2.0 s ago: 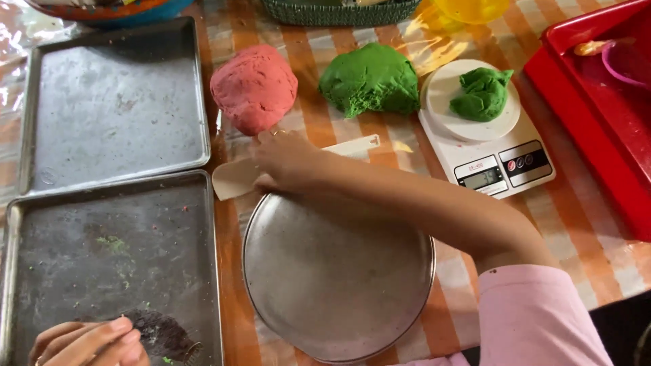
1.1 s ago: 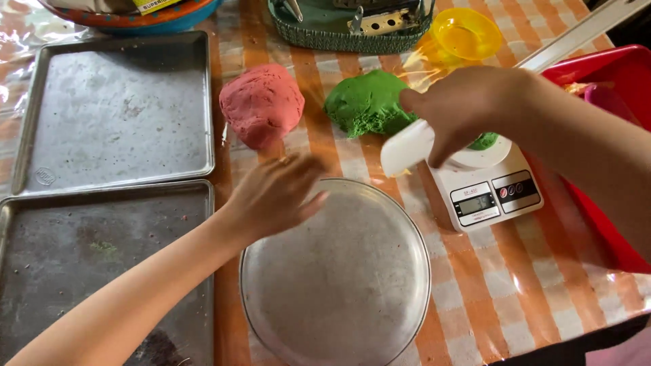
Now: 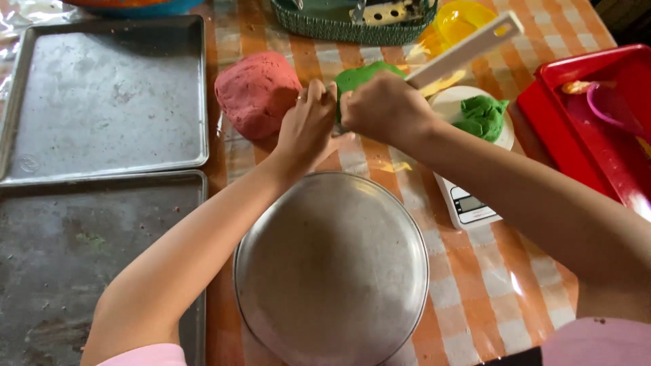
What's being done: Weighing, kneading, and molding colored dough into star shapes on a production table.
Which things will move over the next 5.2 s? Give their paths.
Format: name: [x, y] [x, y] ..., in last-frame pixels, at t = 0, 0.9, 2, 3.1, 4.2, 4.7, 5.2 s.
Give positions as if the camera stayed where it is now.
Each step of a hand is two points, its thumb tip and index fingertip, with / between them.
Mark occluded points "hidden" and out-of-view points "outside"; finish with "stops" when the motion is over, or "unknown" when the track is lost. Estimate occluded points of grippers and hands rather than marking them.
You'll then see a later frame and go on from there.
white plastic spatula: [422, 76] [463, 97] [482, 64] [444, 76] [393, 96] [383, 118] [319, 149]
small piece of green dough: hidden hidden hidden hidden [280, 123] [229, 125] [257, 120]
left hand: [340, 137]/[328, 86] [355, 139]/[332, 82] [348, 127]/[336, 88] [318, 120]/[325, 93] [311, 112]/[307, 127] [218, 95]/[239, 145] [224, 73]/[278, 99]
right hand: [370, 103]/[368, 113] [389, 112]/[390, 110] [393, 92]/[412, 87] [393, 105]/[395, 126] [323, 87]/[340, 89] [319, 119]/[329, 118] [284, 146]/[282, 97]

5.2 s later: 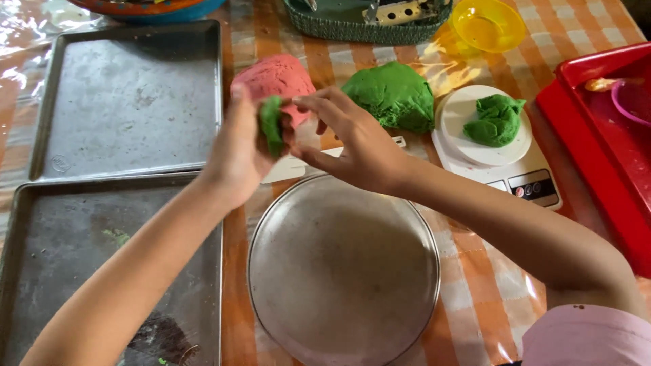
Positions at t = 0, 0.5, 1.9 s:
small piece of green dough: [271, 124] [305, 160] [469, 111]
left hand: [238, 83]/[290, 106] [296, 109]/[363, 149] [79, 309]/[104, 246]
right hand: [296, 151]/[294, 104] [302, 180]/[292, 139] [468, 88]/[491, 53]

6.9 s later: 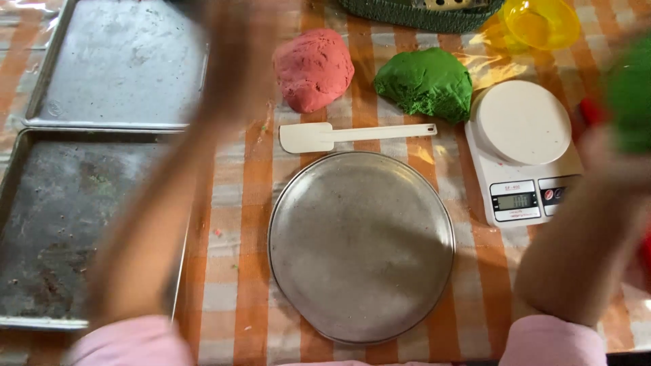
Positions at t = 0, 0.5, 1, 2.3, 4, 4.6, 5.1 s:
medium lump of green dough: [629, 94] [430, 106] [514, 207] [619, 115] [376, 232] [346, 245] [346, 245]
left hand: [253, 52]/[283, 3] [435, 54]/[435, 83] [455, 114]/[425, 7] [565, 155]/[524, 44] [416, 202]/[389, 196] outside [299, 16]/outside
right hand: outside/[633, 88] [512, 163]/outside [472, 172]/[470, 159] [630, 137]/[589, 110] [530, 5]/[547, 7] outside [379, 82]/outside

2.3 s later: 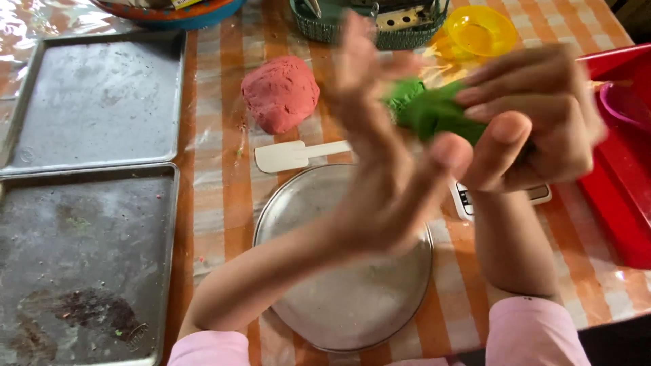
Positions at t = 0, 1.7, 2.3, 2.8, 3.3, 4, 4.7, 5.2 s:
medium lump of green dough: [458, 117] [343, 237] [318, 253] [318, 253] [318, 253] [318, 253] [323, 251] [253, 200]
left hand: [449, 150]/[411, 66] [377, 204]/[356, 202] [236, 8]/[296, 12] [244, 52]/[286, 14] [266, 97]/[334, 41] [335, 265]/[359, 221] [316, 293]/[344, 231] [269, 240]/[269, 172]
right hand: [494, 130]/[481, 110] [462, 19]/[478, 18] outside [312, 104]/[310, 11] [315, 258]/[275, 99] [461, 21]/outside [476, 29]/[468, 16] [350, 293]/[319, 236]

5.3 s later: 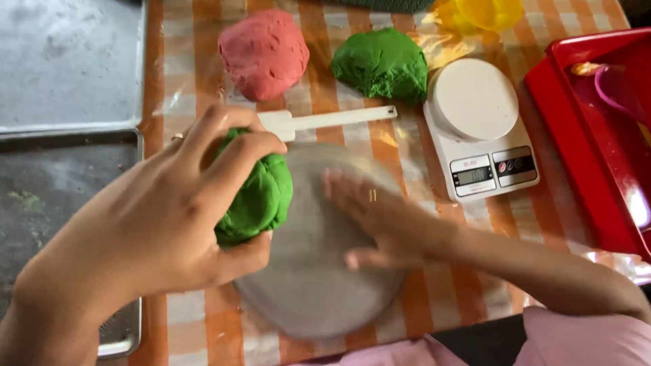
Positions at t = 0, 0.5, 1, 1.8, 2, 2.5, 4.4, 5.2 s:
medium lump of green dough: [249, 188] [236, 222] [240, 213] [240, 208] [308, 212] [335, 221] [327, 233] [327, 233]
round steel plate: [319, 241] [328, 230] [336, 203] [334, 194] [323, 207] [329, 222] stops
multi-star dough cutter with black handle: outside outside outside outside outside outside outside [334, 126]
left hand: [266, 237]/[271, 157] [246, 248]/[277, 195] [251, 238]/[278, 187] [251, 242]/[281, 181] [324, 257]/[347, 185] [357, 250]/[365, 196] [300, 72]/[298, 8] [310, 146]/[315, 109]
right hand: [342, 273]/[320, 197] [332, 268]/[328, 181] [304, 251]/[305, 163] [364, 195]/[359, 139] [358, 216]/[354, 156] outside outside [416, 22]/outside

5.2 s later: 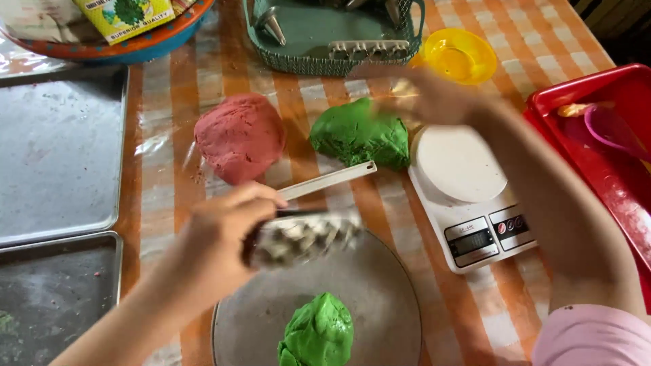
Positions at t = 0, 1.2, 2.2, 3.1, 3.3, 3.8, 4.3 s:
multi-star dough cutter with black handle: [303, 237] [282, 209] [324, 217] [285, 193] [278, 197] [277, 208] [305, 185]
left hand: [282, 255]/[283, 219] [275, 244]/[243, 213] [284, 249]/[266, 267] [297, 225]/[272, 208] [285, 228]/[263, 209] [282, 238]/[256, 218] [321, 233]/[271, 197]
right hand: [384, 107]/[366, 76] [349, 245]/[347, 209] [407, 228]/[394, 139] [452, 100]/[466, 88] [451, 84]/[452, 67] [407, 204]/[382, 151] [382, 209]/[365, 201]

